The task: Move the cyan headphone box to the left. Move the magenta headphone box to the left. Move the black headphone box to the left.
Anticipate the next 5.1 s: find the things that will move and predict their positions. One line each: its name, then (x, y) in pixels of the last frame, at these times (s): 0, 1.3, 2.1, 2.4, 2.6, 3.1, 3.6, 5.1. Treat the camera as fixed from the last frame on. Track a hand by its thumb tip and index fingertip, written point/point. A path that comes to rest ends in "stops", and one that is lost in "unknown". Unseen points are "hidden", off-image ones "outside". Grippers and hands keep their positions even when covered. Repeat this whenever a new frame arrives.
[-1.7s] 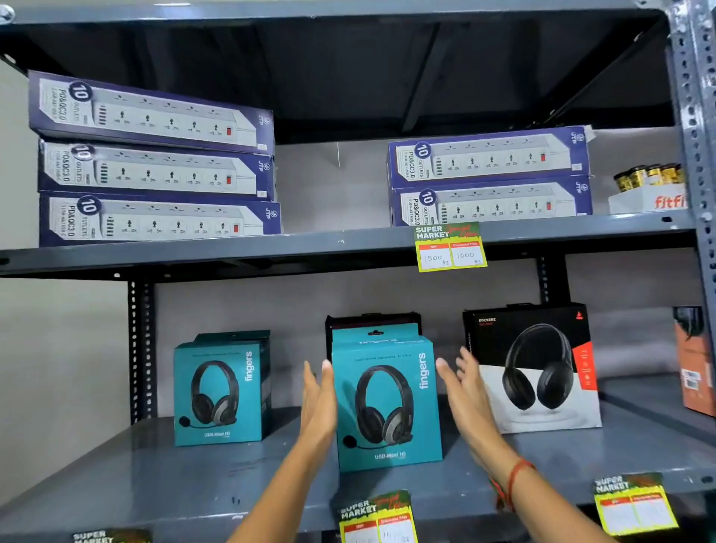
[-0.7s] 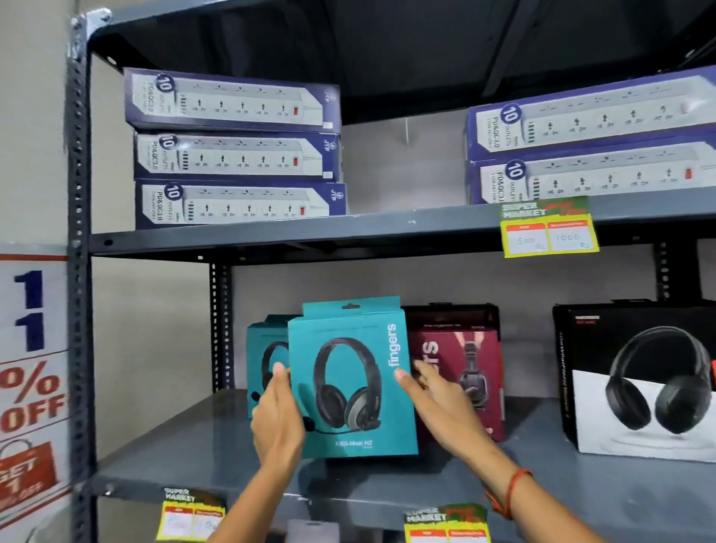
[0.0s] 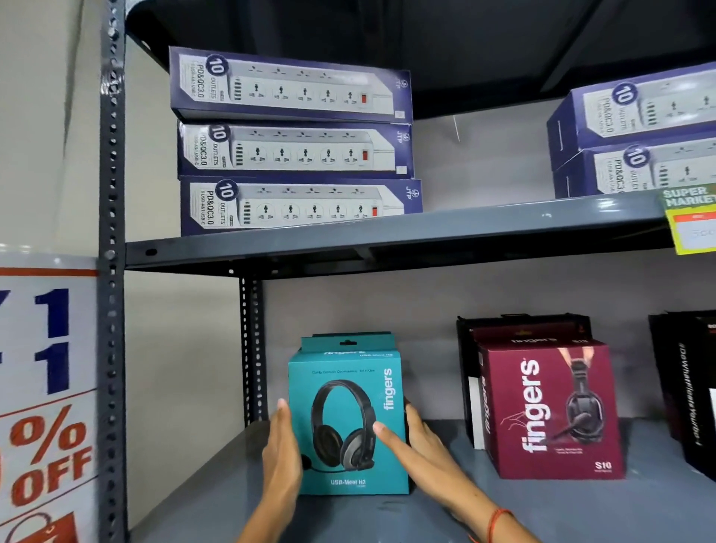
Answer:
magenta headphone box: (553, 410) (526, 401) (375, 445) (352, 439) stops
black and white headphone box: (688, 386) (688, 386) (688, 386) (688, 386) (688, 386) outside outside (555, 395)
left hand: (280, 400)/(286, 400) (497, 350)/(496, 389) (352, 424)/(322, 399) (513, 351)/(445, 307) (655, 320)/(587, 288) (702, 375)/(657, 369) (701, 342)/(673, 363) (536, 322)/(486, 297)
right hand: (374, 422)/(387, 395) (641, 333)/(609, 378) (450, 419)/(445, 401) (568, 354)/(575, 325) outside outside outside (648, 345)/(648, 301)

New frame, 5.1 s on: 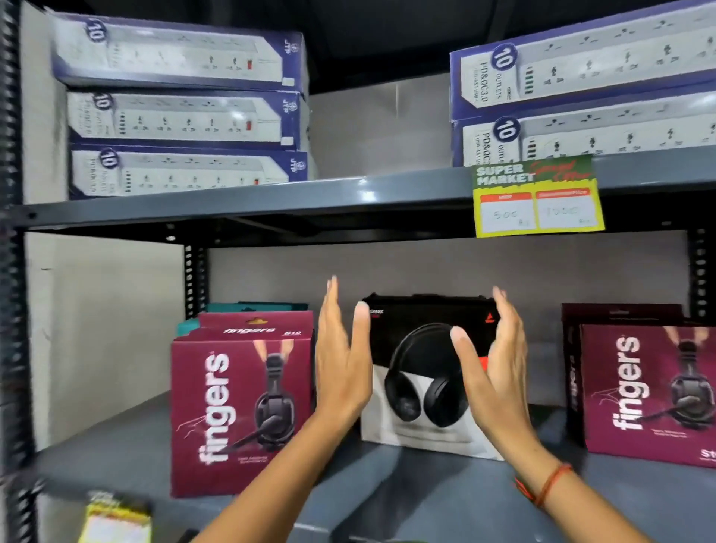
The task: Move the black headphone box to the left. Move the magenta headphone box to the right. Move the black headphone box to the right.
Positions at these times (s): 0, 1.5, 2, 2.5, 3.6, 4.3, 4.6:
magenta headphone box: (242, 412) (579, 361) (687, 426) (657, 418) (713, 431) stops
left hand: (357, 302)/(329, 274) (493, 353)/(504, 340) (618, 392)/(613, 399) (673, 488)/(565, 401) (645, 423)/(522, 330) (395, 420)/(374, 376) (396, 416)/(387, 381)
right hand: (457, 331)/(491, 287) outside/(702, 349) outside outside/(702, 408) outside (467, 403)/(503, 361) (448, 409)/(462, 375)

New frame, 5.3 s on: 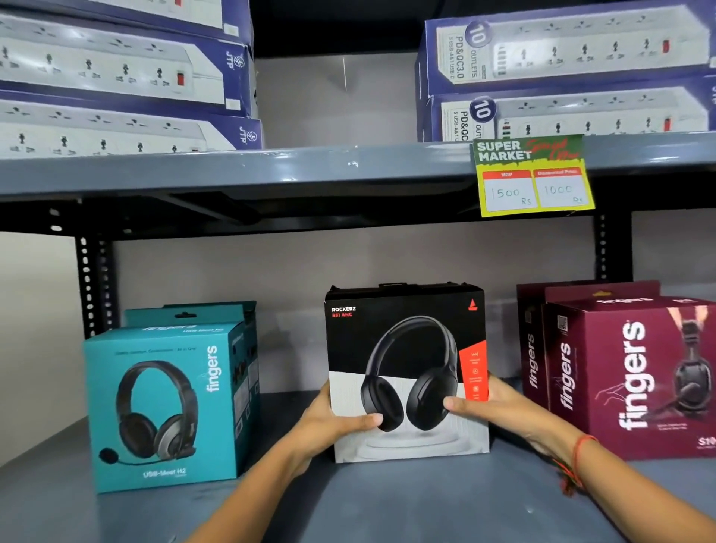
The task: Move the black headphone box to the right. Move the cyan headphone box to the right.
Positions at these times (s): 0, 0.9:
cyan headphone box: (163, 408) (224, 402)
black and white headphone box: (408, 374) (378, 375)
left hand: (385, 426)/(363, 386) (125, 451)/(112, 389)
right hand: (441, 407)/(442, 369) (185, 436)/(225, 375)

